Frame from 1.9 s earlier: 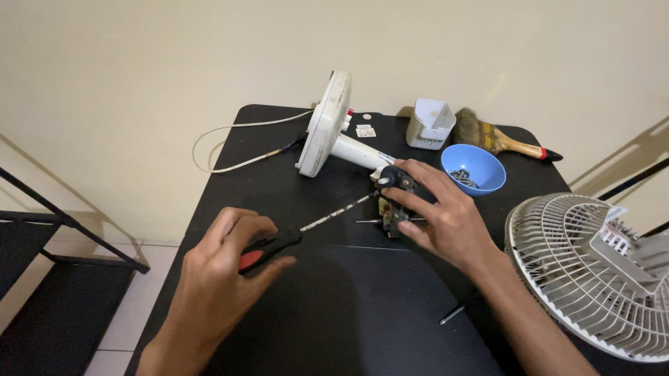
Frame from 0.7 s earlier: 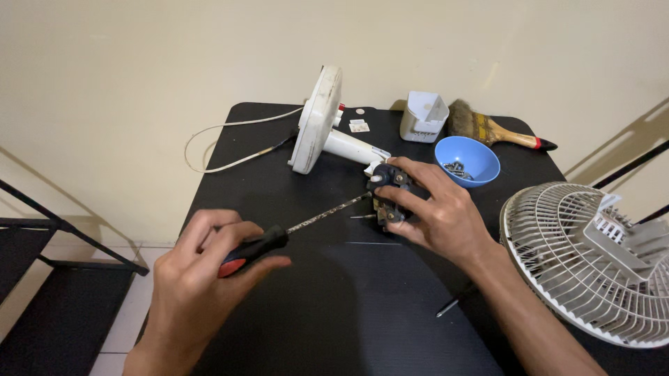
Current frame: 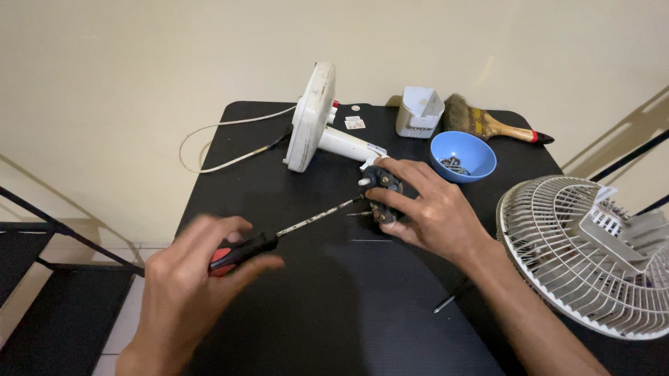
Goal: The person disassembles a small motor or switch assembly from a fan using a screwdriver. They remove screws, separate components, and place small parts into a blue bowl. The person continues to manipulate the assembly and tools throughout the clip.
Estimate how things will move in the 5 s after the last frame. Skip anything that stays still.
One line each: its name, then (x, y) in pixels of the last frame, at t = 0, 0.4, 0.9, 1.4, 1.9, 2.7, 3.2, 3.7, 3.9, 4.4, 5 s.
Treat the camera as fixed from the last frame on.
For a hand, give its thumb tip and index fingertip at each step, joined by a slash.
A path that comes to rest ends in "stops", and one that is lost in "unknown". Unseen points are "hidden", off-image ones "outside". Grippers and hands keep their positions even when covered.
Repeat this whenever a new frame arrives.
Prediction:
red and black screwdriver: (277, 236) (277, 232) (277, 234) (269, 229) (265, 236) (267, 230) (279, 240) (294, 250) (297, 252) (293, 244) (328, 265)
gray gearbox housing with white wheel: (385, 188) (384, 188) (384, 190) (388, 197) (396, 228) (385, 252) (394, 256) (409, 252) (410, 251) (415, 246) (449, 234)
black gearbox cover with white pin: (370, 182) (369, 183) (368, 184) (372, 189) hidden hidden hidden hidden hidden (394, 243) (431, 235)
left hand: (272, 263)/(244, 232) (259, 253)/(247, 231) (265, 262)/(237, 226) (244, 242)/(230, 224) (221, 235)/(207, 206) (208, 216)/(208, 182) (222, 217)/(228, 200) (244, 237)/(248, 232) (248, 240)/(251, 243) (243, 231)/(247, 226) (294, 269)/(281, 258)
right hand: (383, 227)/(373, 193) (386, 229)/(373, 194) (385, 234)/(371, 197) (389, 237)/(374, 204) (373, 242)/(372, 232) (364, 231)/(368, 251) (363, 241)/(377, 260) (375, 242)/(400, 256) (378, 240)/(398, 255) (412, 229)/(395, 240) (424, 191)/(430, 238)

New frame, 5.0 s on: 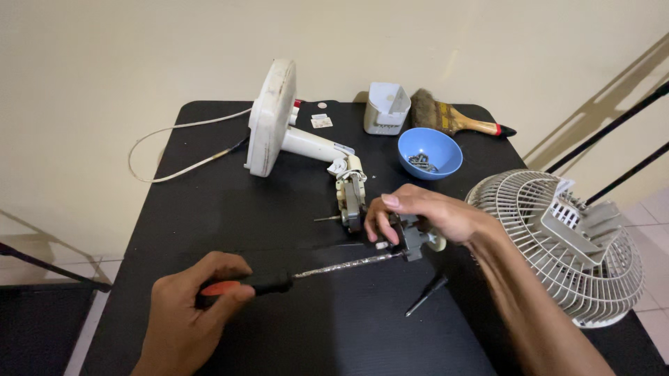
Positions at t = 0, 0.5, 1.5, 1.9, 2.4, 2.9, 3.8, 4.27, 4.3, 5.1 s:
red and black screwdriver: (294, 277) (292, 272) (290, 287) (291, 287) (286, 290) (285, 295) (269, 295) (251, 274) (253, 274) (262, 263)
gray gearbox housing with white wheel: (414, 239) (410, 234) (407, 239) (405, 239) (405, 240) (399, 241) (376, 243) (350, 202) (349, 201) (354, 157)
left hand: (256, 284)/(243, 272) (269, 292)/(254, 265) (265, 300)/(255, 295) (279, 304)/(259, 288) (275, 323)/(259, 292) (278, 311)/(268, 297) (266, 312)/(245, 303) (255, 293)/(234, 287) (253, 292)/(230, 289) (265, 279)/(243, 271)
right hand: (387, 196)/(397, 243) (380, 191)/(396, 238) (376, 198)/(396, 238) (372, 205)/(393, 242) (371, 203)/(390, 241) (367, 204)/(388, 241) (353, 225)/(359, 220) (348, 248)/(344, 202) (347, 246)/(343, 199) (356, 191)/(367, 180)

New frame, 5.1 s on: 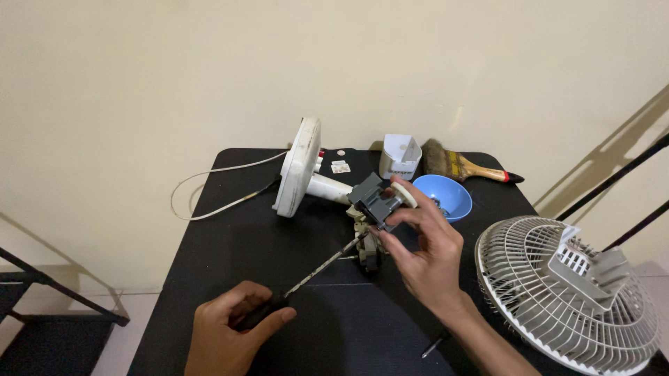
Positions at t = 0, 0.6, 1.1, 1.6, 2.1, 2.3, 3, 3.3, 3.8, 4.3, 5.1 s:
red and black screwdriver: (290, 292) (292, 294) (294, 294) (296, 296) (306, 296) (309, 296) stops
left hand: (292, 308)/(271, 300) (296, 310)/(275, 303) (299, 310)/(276, 302) (301, 311)/(278, 301) (301, 321)/(292, 302) (307, 324)/(288, 307) (302, 309)/(300, 312) (304, 309)/(303, 308) (318, 323)/(309, 301) (301, 310)/(306, 313) (312, 326)/(293, 298)
right hand: (377, 229)/(388, 220) (383, 234)/(391, 224) (383, 230)/(391, 221) (384, 229)/(391, 222) (384, 232)/(389, 222) (386, 231)/(392, 221) (384, 227)/(396, 219) (386, 229)/(397, 222) stops

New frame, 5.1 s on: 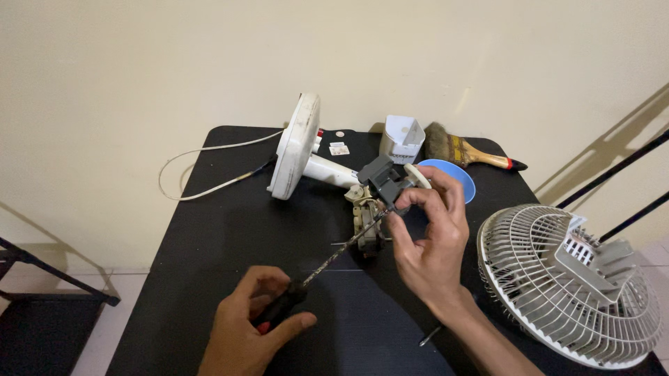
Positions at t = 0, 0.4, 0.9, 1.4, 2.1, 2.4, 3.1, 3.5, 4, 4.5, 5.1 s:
red and black screwdriver: (307, 282) (308, 284) (309, 282) (308, 284) (312, 279) (311, 278) (304, 277) (284, 276) (276, 268) (282, 277) (279, 283)
gray gearbox housing with white wheel: (390, 181) (389, 180) (389, 180) (383, 181) (381, 183) (384, 183) (387, 183) (384, 182) (372, 187) (355, 199) (373, 185)
left hand: (307, 311)/(288, 282) (296, 294)/(300, 309) (301, 300)/(295, 308) (284, 282)/(299, 300) (291, 292)/(300, 301) (298, 311)/(280, 304) (291, 293)/(293, 301) (276, 285)/(276, 287) (271, 286)/(258, 272) (293, 283)/(273, 255) (383, 221)/(369, 206)
right hand: (393, 213)/(402, 203) (394, 212)/(402, 203) (392, 211)/(402, 203) (389, 214)/(398, 203) (391, 213)/(398, 203) (393, 212)/(401, 199) (392, 212)/(399, 202) (390, 212)/(397, 202) (382, 217)/(388, 207) (364, 230)/(374, 220) (379, 217)/(389, 203)

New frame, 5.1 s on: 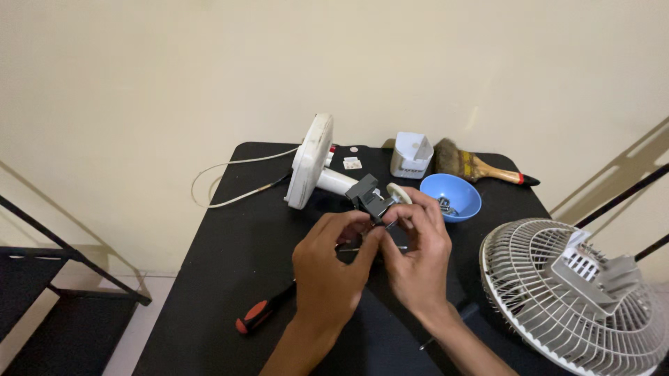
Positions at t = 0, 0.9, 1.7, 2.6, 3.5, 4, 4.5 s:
gray gearbox housing with white wheel: (373, 198) (403, 183) (424, 174) (423, 178) (511, 153) (454, 174) (406, 204)
black gearbox cover with white pin: hidden hidden hidden hidden (493, 168) (439, 185) (402, 215)
left hand: (379, 230)/(367, 217) (401, 211)/(387, 208) (428, 207)/(420, 200) (425, 199)/(418, 195) (448, 203)/(447, 196) (426, 194)/(422, 174) (411, 234)/(408, 183)
right hand: (379, 228)/(387, 215) (402, 210)/(415, 201) (421, 202)/(437, 192) (424, 202)/(437, 193) (502, 170)/(517, 170) (452, 186)/(467, 187) (416, 201)/(413, 200)

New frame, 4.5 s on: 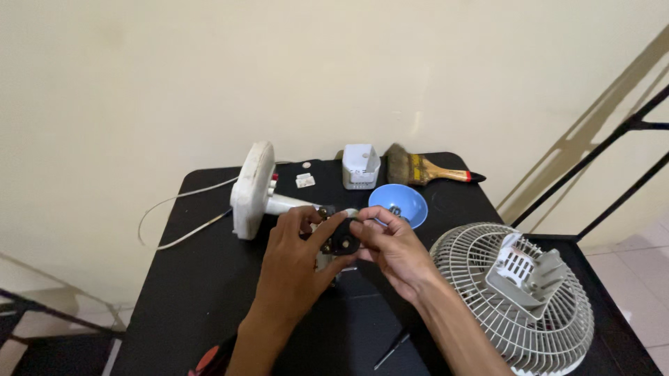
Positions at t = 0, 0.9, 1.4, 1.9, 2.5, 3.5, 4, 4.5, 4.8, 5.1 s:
gray gearbox housing with white wheel: (346, 229) (347, 233) (347, 228) (358, 208) (366, 215) (433, 184) (447, 178) (460, 178) stops
black gearbox cover with white pin: (343, 240) (334, 242) (318, 235) (303, 226) (303, 226) (380, 270) (393, 203) (394, 195) (396, 193) (400, 206)
left hand: (351, 259)/(342, 212) (340, 265)/(329, 221) (326, 261)/(318, 215) (317, 249)/(301, 204) (316, 249)/(301, 207) (388, 288)/(377, 245) (400, 218)/(398, 185) (402, 205)/(395, 180) (411, 194)/(400, 194) (414, 189)/(405, 199)
right hand: (358, 223)/(356, 221) (354, 228)/(351, 226) (367, 220)/(361, 219) (363, 227)/(378, 181) (354, 235)/(396, 174) (415, 203)/(457, 150) (435, 195)/(473, 151) (449, 191)/(484, 152) (453, 191)/(487, 153) (455, 191)/(488, 154)

